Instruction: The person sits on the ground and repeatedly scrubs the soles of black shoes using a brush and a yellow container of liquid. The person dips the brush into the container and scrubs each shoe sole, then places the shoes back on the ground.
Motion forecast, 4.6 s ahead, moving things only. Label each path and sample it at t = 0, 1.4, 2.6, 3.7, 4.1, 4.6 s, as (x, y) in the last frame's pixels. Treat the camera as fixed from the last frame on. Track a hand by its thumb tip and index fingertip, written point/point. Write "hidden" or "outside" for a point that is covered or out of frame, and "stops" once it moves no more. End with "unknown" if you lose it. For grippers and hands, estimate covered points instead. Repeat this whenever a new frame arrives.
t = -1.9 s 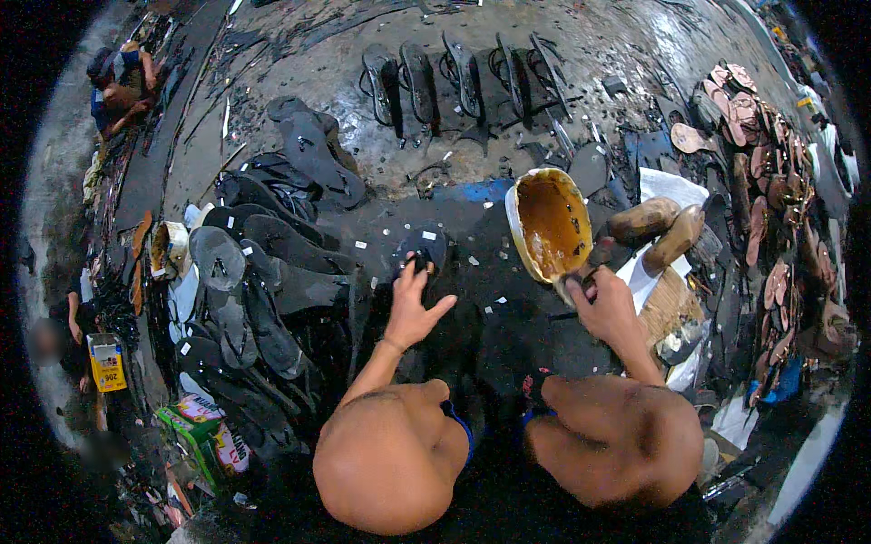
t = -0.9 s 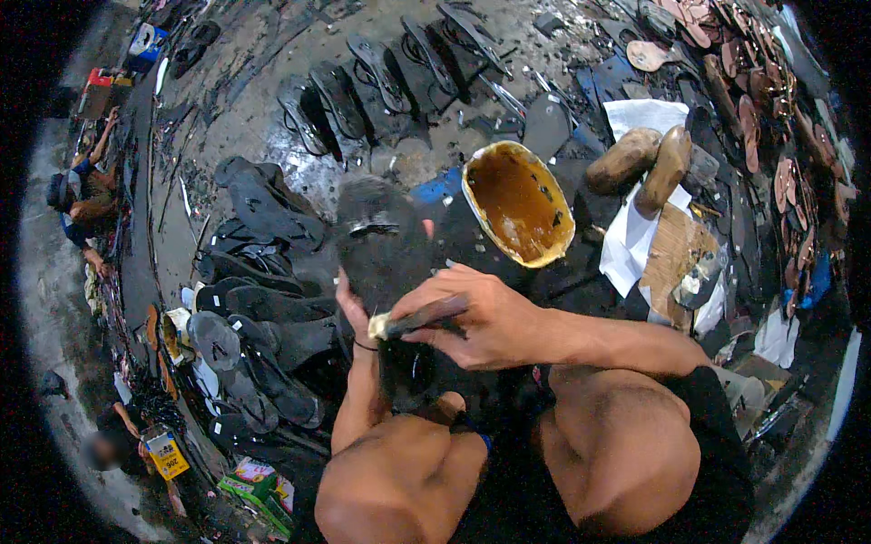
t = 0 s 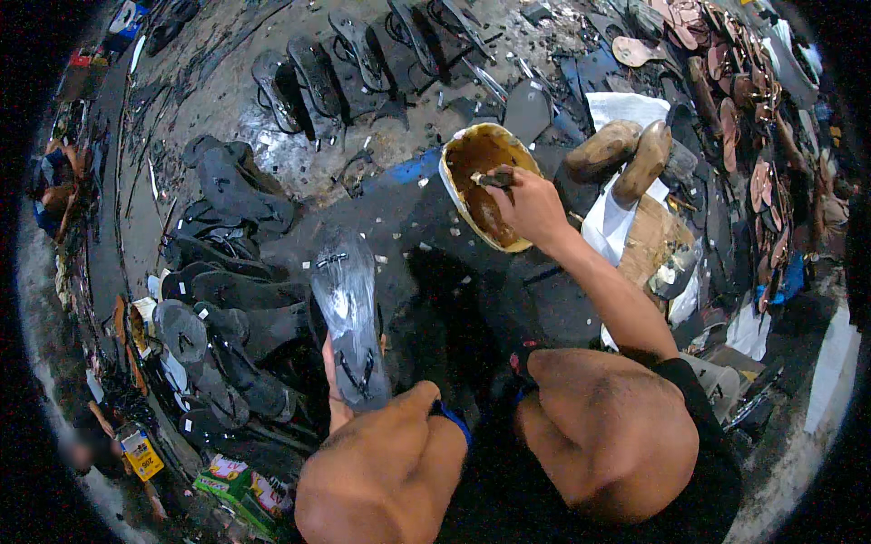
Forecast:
wooden-handled brush: (498, 178) (408, 362) (395, 298) (644, 246) (593, 168) (555, 203)
black flip-flop: (348, 316) (294, 173) (296, 186) (503, 16) stops
left hand: (322, 320)/(357, 304) (283, 196)/(304, 171) (288, 193)/(304, 175) (490, 37)/(476, 29) (437, 452)/(434, 430) (463, 456)/(471, 418)
right hand: (496, 188)/(497, 176) (403, 337)/(358, 347) (393, 308)/(358, 288) (618, 253)/(619, 243) (567, 179)/(566, 168) (537, 210)/(535, 199)

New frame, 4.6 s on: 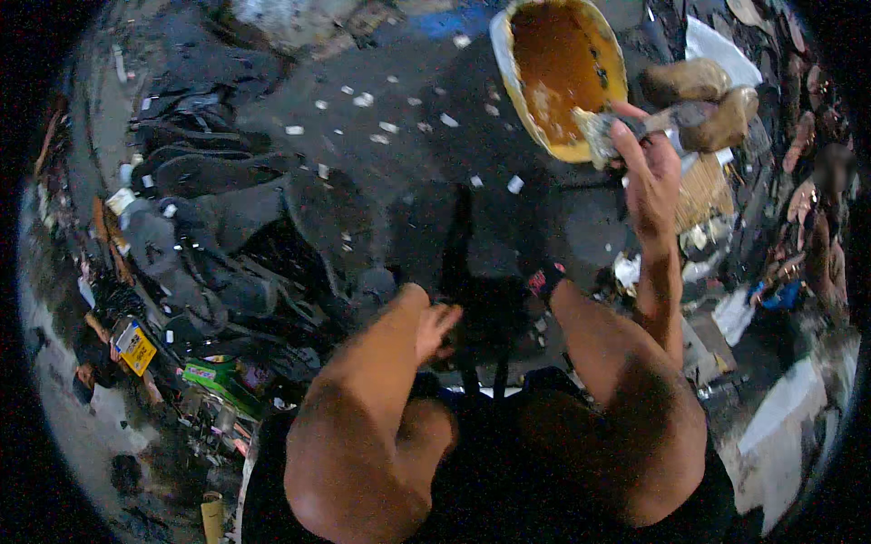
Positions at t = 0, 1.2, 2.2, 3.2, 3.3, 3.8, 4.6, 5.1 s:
wooden-handled brush: (637, 126) (621, 156) outside (621, 159) (628, 188) (452, 247) (440, 401) outside
black flip-flop: hidden (441, 166) (401, 199) (354, 222) (343, 208) (338, 104) (395, 118) (305, 153)
left hand: (444, 346)/(461, 308) (464, 172)/(457, 125) (322, 152)/(358, 108) (332, 217)/(367, 201) (328, 205)/(364, 188) (309, 114)/(391, 87) (338, 97)/(426, 93) (264, 127)/(301, 90)
right hand: (614, 126)/(611, 109) (605, 180)/(615, 156) (415, 77)/(422, 30) (622, 190)/(632, 166) (617, 208)/(618, 179) (455, 242)/(410, 232) (442, 368)/(413, 375) outside

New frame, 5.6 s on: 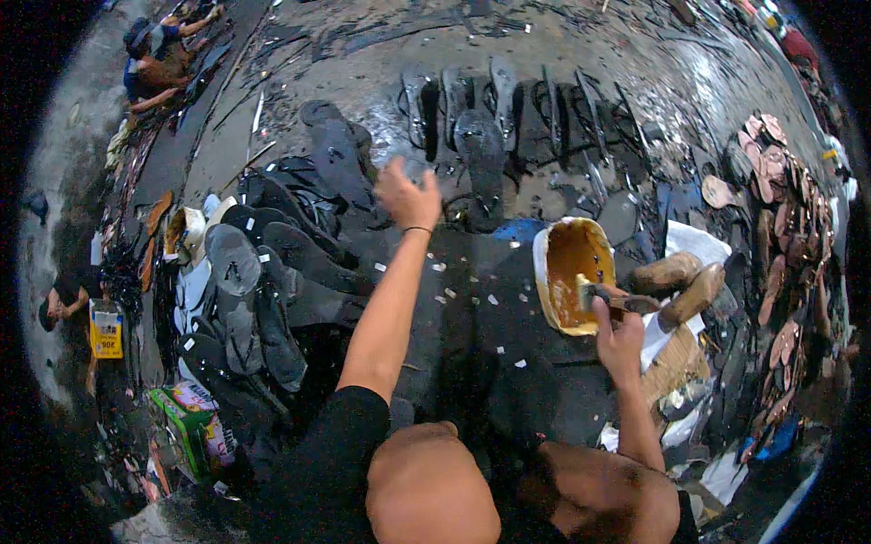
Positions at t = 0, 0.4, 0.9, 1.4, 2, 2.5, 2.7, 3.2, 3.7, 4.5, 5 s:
wooden-handled brush: (616, 298) (607, 316) (591, 320) (559, 222) (508, 329) (616, 293) (610, 348) (493, 339) (501, 279) (527, 336) (622, 274)
black flip-flop: hidden (422, 316) (460, 340) (528, 354) (467, 320) (429, 361) (407, 349) (520, 320) (546, 323) (398, 196) (429, 182)
left hand: (432, 172)/(394, 159) (404, 323)/(397, 310) (491, 323)/(480, 286) (428, 272)/(466, 260) (374, 258)/(396, 241) (377, 352)/(406, 352) (365, 340)/(387, 337) (402, 267)/(450, 257) (431, 265)/(467, 259) (384, 190)/(403, 188) (364, 177)/(339, 175)
right hand: (598, 302)/(600, 289) (594, 326)/(607, 324) (571, 331)/(565, 312) (538, 242)/(544, 229) (489, 348)/(488, 328) (605, 307)/(618, 301) (595, 361)/(595, 354) (487, 334)/(478, 325) (485, 332)/(462, 304) (503, 353)/(503, 337) (601, 275)/(609, 265)

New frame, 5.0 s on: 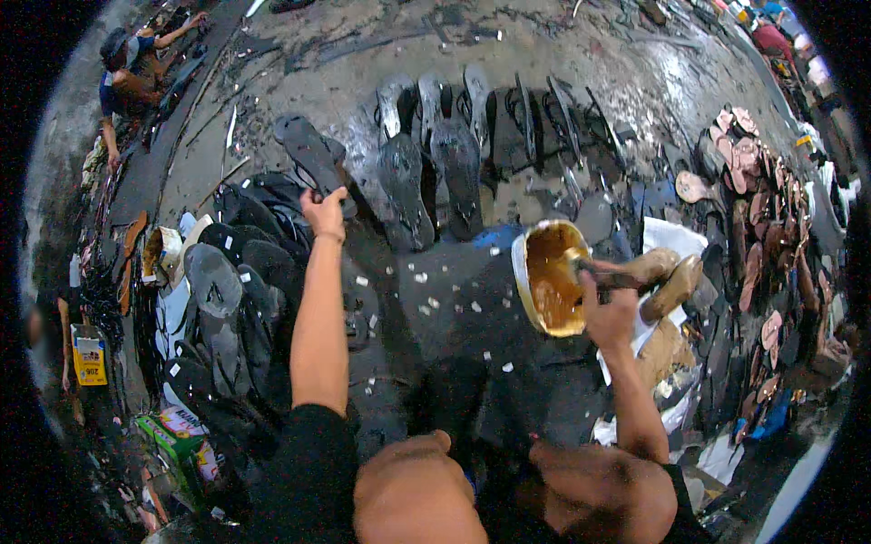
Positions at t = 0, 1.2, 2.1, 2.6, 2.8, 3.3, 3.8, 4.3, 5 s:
wooden-handled brush: (606, 275) (471, 361) (523, 268) (612, 267) (591, 369) (507, 253) (487, 444) (482, 374) (589, 330)
black flip-flop: (317, 163) (448, 329) (424, 312) (401, 372) (382, 363) (477, 293) (454, 258) (443, 248) (536, 184)
left hand: (345, 188)/(319, 186) (413, 298)/(439, 283) (363, 288)/(390, 266) (364, 365)/(402, 364) (353, 360)/(384, 358) (422, 279)/(460, 285) (401, 254)/(440, 252) (393, 240)/(431, 245) (527, 285)/(507, 254)
right hand: (585, 277)/(593, 267) (468, 365)/(451, 352) (503, 292)/(508, 268) (585, 268)/(591, 259) (584, 372)/(589, 356) (479, 282)/(473, 253) (475, 420)/(452, 414) (467, 379)/(453, 355) (580, 326)/(571, 328)

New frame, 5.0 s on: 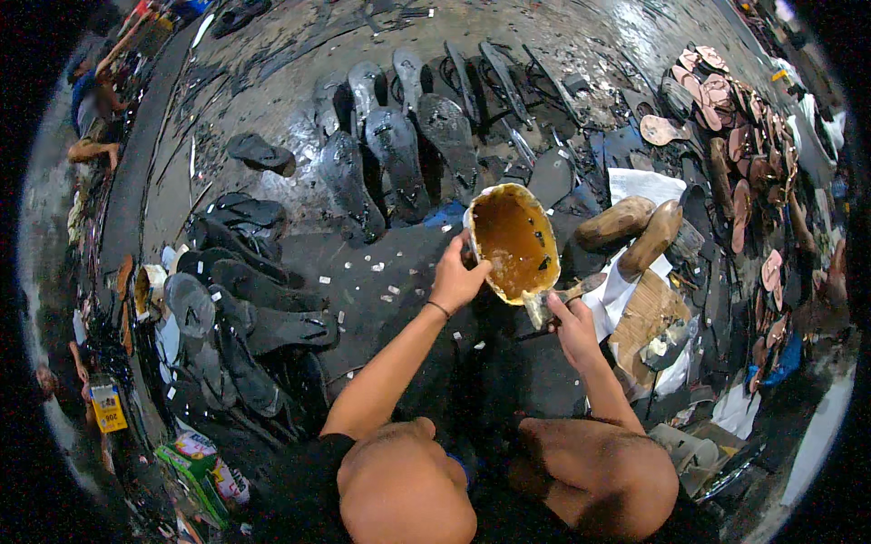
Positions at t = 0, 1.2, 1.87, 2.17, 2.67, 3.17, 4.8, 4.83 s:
wooden-handled brush: (562, 298) (551, 291) (500, 252) (402, 252) (443, 175) (410, 395) (398, 332) (405, 388)
yellow container: (512, 243) (511, 268) stops
black flip-flop: (260, 152) (382, 378) (407, 337) (388, 340) (375, 335) (360, 322) (392, 269) (382, 261)
left hand: (489, 260)/(467, 232) (392, 392)/(382, 357) (384, 271)/(401, 258) (353, 288)/(388, 271) (329, 299)/(367, 268) (317, 286)/(351, 262) (338, 290)/(368, 275) (339, 281)/(373, 268)
right hand: (551, 295)/(544, 298) (539, 310)/(562, 293) (461, 267)/(456, 246) (406, 262)/(398, 244) (414, 226)/(418, 206) (410, 399)/(396, 385) (395, 340)/(371, 318) (401, 368)/(377, 351)

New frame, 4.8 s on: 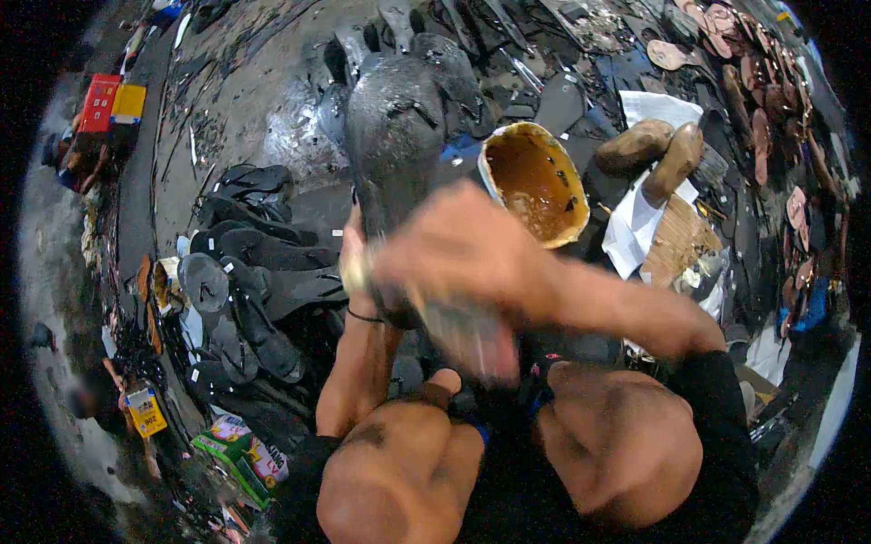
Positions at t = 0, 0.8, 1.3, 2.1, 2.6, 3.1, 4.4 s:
wooden-handled brush: (429, 310) (611, 214) (592, 210) (588, 225) (448, 135) (477, 93) (453, 207)
black flip-flop: (396, 177) (499, 56) stops
black flip-flop: (301, 290) (301, 290) (302, 285) (413, 274) (436, 275) (413, 264) (376, 205)
left hand: (354, 211)/(390, 194) (481, 81)/(476, 82) (327, 272)/(320, 297) (465, 258)/(449, 221) (381, 234)/(404, 202) (361, 234)/(396, 203) (364, 213)/(404, 197)
right hand: (424, 288)/(394, 267) (581, 224)/(581, 213) (573, 223)/(591, 213) (561, 245)/(558, 237) (445, 184)/(437, 165) (444, 131)/(446, 111) (448, 227)/(441, 202)

